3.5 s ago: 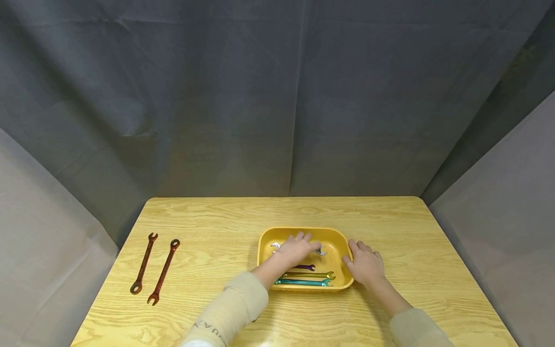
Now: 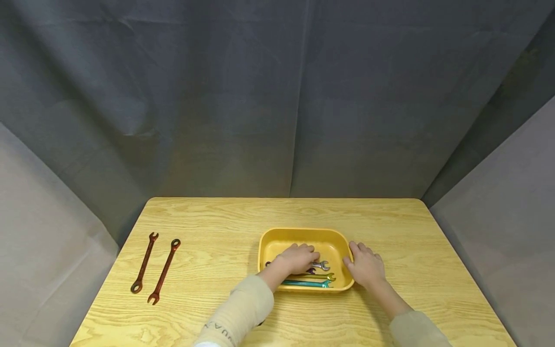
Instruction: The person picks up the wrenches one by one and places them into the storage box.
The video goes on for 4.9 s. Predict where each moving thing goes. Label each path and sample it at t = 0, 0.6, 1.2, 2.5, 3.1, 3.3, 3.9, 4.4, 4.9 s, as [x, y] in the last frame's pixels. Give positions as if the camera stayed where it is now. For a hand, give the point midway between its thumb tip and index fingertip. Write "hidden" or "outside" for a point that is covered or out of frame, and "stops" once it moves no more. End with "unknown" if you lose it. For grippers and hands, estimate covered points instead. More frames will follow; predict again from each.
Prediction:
left hand: [322, 262] [322, 256] [310, 245] [268, 231] [248, 232] [239, 233] [219, 238] [204, 243] [193, 246]

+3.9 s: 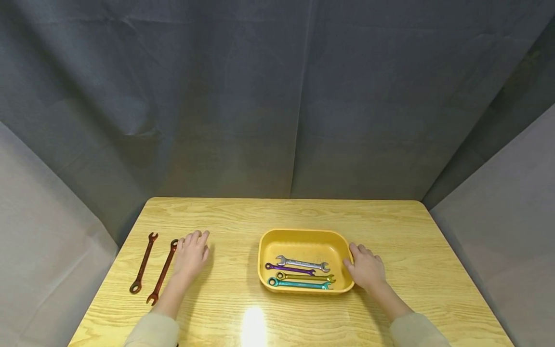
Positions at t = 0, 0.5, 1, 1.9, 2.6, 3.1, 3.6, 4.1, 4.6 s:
left hand: [219, 238] [204, 243] [193, 247] [185, 253] [181, 255] [182, 254] [182, 253] [184, 253] [190, 252]

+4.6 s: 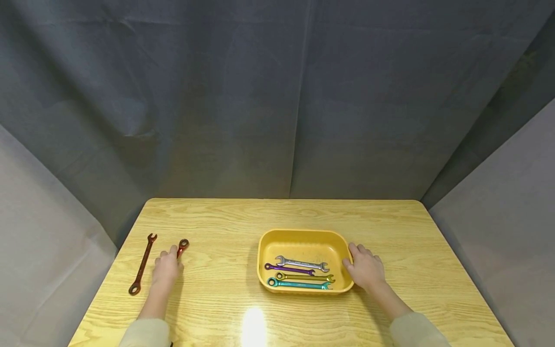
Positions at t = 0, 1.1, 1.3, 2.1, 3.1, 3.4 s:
red combination wrench: [168, 270] [182, 261] [186, 258] [203, 246] [230, 239] [239, 238]
left hand: [190, 253] [207, 245] [212, 241] [228, 233] [255, 229] [263, 229]

